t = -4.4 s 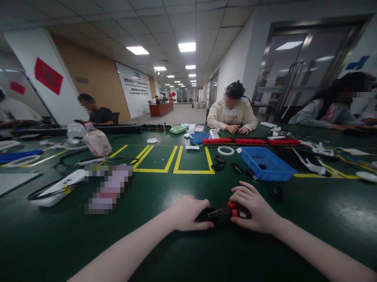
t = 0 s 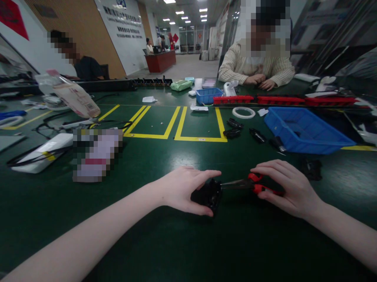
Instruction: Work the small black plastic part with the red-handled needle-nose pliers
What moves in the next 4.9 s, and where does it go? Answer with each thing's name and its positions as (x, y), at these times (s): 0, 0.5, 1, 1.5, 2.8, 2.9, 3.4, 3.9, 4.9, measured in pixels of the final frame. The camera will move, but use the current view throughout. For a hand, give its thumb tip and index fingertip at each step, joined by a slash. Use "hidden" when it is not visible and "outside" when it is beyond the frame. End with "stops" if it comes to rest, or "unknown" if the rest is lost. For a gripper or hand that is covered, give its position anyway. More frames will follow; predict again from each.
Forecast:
red-handled needle-nose pliers: (252, 183) (248, 187) (248, 187) (247, 188) (259, 171) (254, 171) (252, 161) (250, 164) (247, 168)
small black plastic part: (208, 196) (209, 197) (209, 195) (211, 194) (218, 178) (219, 176) (223, 169) (224, 172) (224, 176)
left hand: (212, 217)/(221, 174) (218, 221)/(216, 182) (220, 218)/(215, 180) (223, 222)/(218, 177) (235, 198)/(226, 169) (236, 196)/(227, 169) (234, 185)/(227, 166) (240, 192)/(224, 170) (243, 196)/(227, 169)
right hand: (256, 191)/(251, 173) (248, 196)/(247, 176) (248, 197)/(248, 177) (246, 199)/(248, 180) (258, 173)/(253, 168) (260, 173)/(253, 168) (247, 163)/(248, 156) (239, 165)/(240, 153) (239, 169)/(239, 158)

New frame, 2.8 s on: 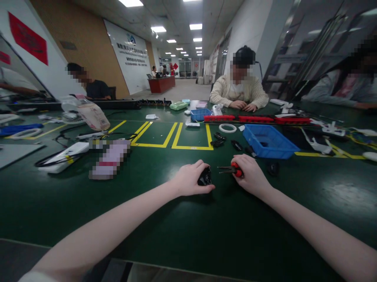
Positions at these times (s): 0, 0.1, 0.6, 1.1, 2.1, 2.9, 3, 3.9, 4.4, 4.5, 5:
red-handled needle-nose pliers: (234, 170) (231, 170) (231, 164) (229, 166) (227, 169) stops
small black plastic part: (205, 177) (206, 175) (210, 171) (210, 173) stops
left hand: (215, 188)/(210, 169) (216, 187)/(211, 168) (216, 181)/(211, 167) (220, 185)/(209, 170) (221, 187)/(211, 169) (221, 186)/(210, 170) (221, 187)/(210, 170) (221, 189)/(212, 171) (221, 190)/(214, 170) (222, 190)/(214, 170) (221, 187)/(212, 169)
right hand: (234, 172)/(230, 168) (236, 172)/(230, 168) (227, 165)/(227, 160) (221, 167)/(221, 158) (221, 170)/(222, 162) stops

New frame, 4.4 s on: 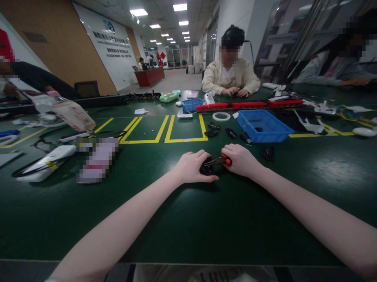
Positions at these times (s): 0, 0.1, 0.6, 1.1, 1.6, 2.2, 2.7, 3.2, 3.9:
red-handled needle-nose pliers: (224, 161) (224, 160) (223, 159) (227, 158) (227, 158) (228, 159) (229, 159) (230, 162) (231, 163)
right hand: (218, 162)/(218, 153) (218, 162)/(218, 154) (218, 161)/(219, 152) (222, 160)/(221, 151) (221, 160)/(221, 152) (222, 161)/(221, 153) (223, 162)/(222, 154) (228, 163)/(231, 163) (229, 164)/(232, 164)

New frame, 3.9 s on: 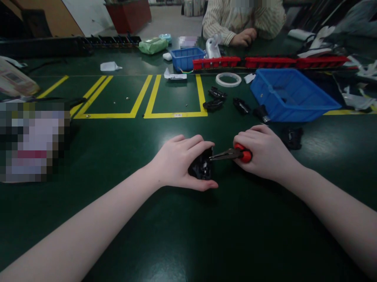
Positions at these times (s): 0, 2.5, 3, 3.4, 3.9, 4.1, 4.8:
red-handled needle-nose pliers: (239, 153) (237, 139) (238, 141) (236, 138) (245, 139) (252, 135) (240, 160)
small black plastic part: (201, 165) (200, 162) (200, 162) (200, 162) (200, 162) (200, 161) (194, 159)
right hand: (235, 154)/(240, 154) (224, 146)/(234, 134) (245, 157)/(248, 130) (243, 151)/(249, 132) (252, 150)/(257, 133) (261, 148)/(264, 130) (255, 171)/(254, 144)

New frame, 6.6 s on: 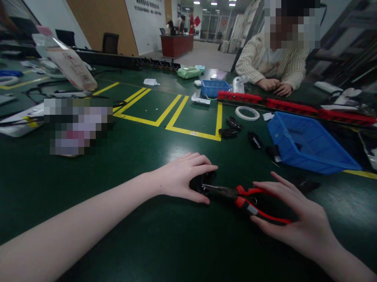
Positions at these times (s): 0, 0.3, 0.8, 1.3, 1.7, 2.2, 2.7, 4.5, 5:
left hand: (208, 206)/(218, 170) (208, 206)/(218, 170) (208, 204)/(218, 169) (208, 204)/(219, 169) (211, 204)/(219, 171) (211, 204)/(219, 173) (211, 202)/(221, 170) (211, 196)/(205, 174) unknown

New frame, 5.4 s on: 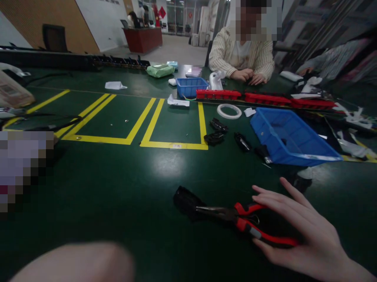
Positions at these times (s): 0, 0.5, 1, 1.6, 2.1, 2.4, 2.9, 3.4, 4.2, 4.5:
red-handled needle-nose pliers: (240, 217) (243, 210) (245, 212) (248, 211) (248, 210) (246, 213) (247, 212) (247, 213) (246, 210) (247, 210)
small black plastic part: (188, 203) (186, 206) (186, 208) (187, 206) (194, 217) (197, 222) (195, 224) (196, 223) stops
right hand: (258, 229)/(257, 200) (258, 222)/(258, 193) (261, 220)/(261, 195) (264, 221)/(264, 193) (262, 224)/(264, 193) (260, 225)/(261, 195) (263, 228)/(261, 197) (265, 228)/(260, 197) (263, 226)/(257, 195) (263, 226)/(256, 194)

